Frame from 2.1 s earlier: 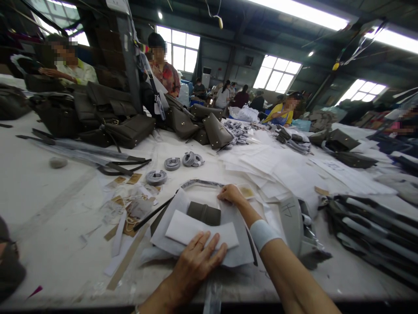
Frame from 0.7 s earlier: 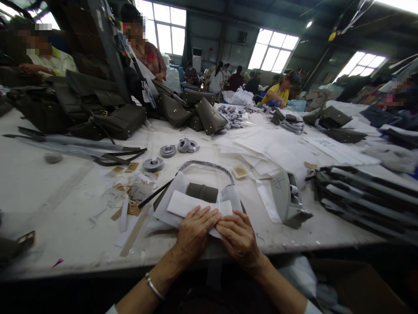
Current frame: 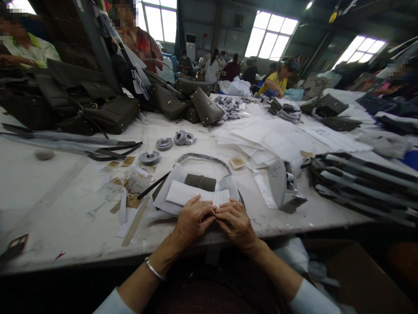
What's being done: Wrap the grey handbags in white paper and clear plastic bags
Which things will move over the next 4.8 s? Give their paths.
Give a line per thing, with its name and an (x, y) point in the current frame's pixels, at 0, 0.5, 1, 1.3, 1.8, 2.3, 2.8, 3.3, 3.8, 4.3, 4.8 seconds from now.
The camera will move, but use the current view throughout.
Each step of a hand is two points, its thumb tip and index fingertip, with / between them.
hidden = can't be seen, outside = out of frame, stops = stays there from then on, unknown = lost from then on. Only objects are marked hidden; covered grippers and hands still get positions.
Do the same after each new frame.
clear plastic strip: (215, 231) (215, 232) (219, 241) (217, 219) (215, 200) (217, 196) (220, 200) (224, 198) (224, 198) (222, 199) (219, 201)
piece of clear tape: hidden hidden hidden hidden hidden hidden hidden (296, 192) (306, 188) (281, 209) (216, 199)
left hand: (214, 216)/(215, 216) (215, 218)/(216, 219) (214, 215)/(217, 214) (211, 215)/(218, 216) (214, 211)/(216, 213) (217, 216)/(224, 210) stops
right hand: (218, 218)/(215, 217) (222, 247)/(211, 240) (224, 247)/(216, 255) (222, 224)/(214, 228) (216, 203)/(216, 207) (217, 203)/(219, 203) (234, 188)/(234, 187) (300, 184)/(299, 192) (309, 184)/(308, 189) (285, 208)/(285, 214) (220, 206)/(220, 202)

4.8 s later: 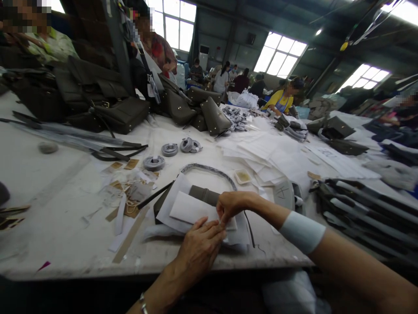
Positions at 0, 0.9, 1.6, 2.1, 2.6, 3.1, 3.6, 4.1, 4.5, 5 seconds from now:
grey handbag wrapped in white paper: (202, 210) (202, 210) (202, 212) (212, 211) stops
folded white paper pad: (202, 214) (203, 213) (201, 212) (213, 212) (213, 213) (213, 212) (213, 211) (213, 212) (213, 214) (214, 208)
clear plastic strip: (224, 221) (226, 219) (230, 216) (233, 213) stops
left hand: (221, 242)/(229, 236) (221, 243)/(229, 236) (210, 235)/(213, 236) (192, 230)/(196, 213) (176, 226)/(192, 216) (176, 227)/(192, 221) (175, 227)/(184, 220) (175, 224)/(183, 212) (176, 232)/(188, 218) (182, 220)/(193, 210)
right hand: (226, 227)/(226, 223) (223, 210)/(218, 190) (211, 220)/(207, 210) (200, 233)/(196, 208) (199, 232)/(194, 211) (196, 222)/(191, 209) (201, 212)/(197, 207) (198, 225)/(191, 211) (197, 227)/(190, 214) (194, 227)/(193, 208)

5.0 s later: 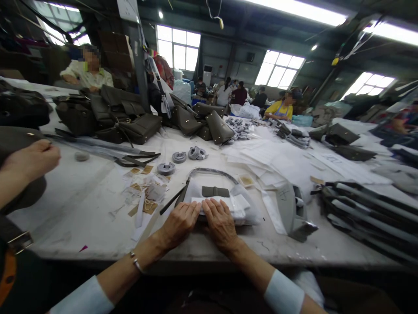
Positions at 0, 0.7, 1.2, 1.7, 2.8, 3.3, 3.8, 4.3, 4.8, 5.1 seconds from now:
grey handbag wrapped in white paper: (217, 202) (217, 202) (217, 202) (217, 202) (217, 202) (211, 192) (210, 193) (217, 205) (219, 209) (219, 209)
folded white paper pad: (220, 204) (220, 207) (220, 206) (217, 211) (212, 204) (204, 185) (205, 184) (218, 203) (219, 208) (219, 208)
clear plastic strip: (237, 207) (237, 207) (237, 207) (237, 207) (237, 207) (225, 182) (222, 180) (230, 206) stops
clear plastic strip: hidden (271, 193) (268, 202) hidden (192, 218) (174, 203) (178, 210) (198, 229) (198, 233) (197, 237)
left hand: (193, 214)/(202, 206) (192, 222)/(201, 215) (195, 223)/(202, 216) (194, 225)/(201, 217) (185, 221)/(196, 212) (178, 213)/(178, 200) (180, 213)/(179, 199) (191, 221)/(198, 213) (189, 224)/(199, 215) (187, 223)/(199, 213)
right hand: (203, 222)/(202, 204) (261, 199)/(258, 200) (271, 208)/(269, 212) outside (204, 168)/(203, 166) unknown

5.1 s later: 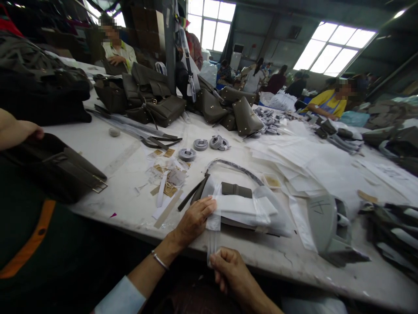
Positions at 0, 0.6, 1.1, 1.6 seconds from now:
clear plastic strip: (214, 231) (213, 221) (212, 225) (213, 230)
left hand: (204, 214)/(218, 207) (211, 221)/(220, 211) (214, 217)/(220, 217) (214, 218)/(220, 220)
right hand: (208, 257)/(211, 272) (217, 217)/(217, 215) (215, 260)/(208, 250) (224, 249)/(216, 255)

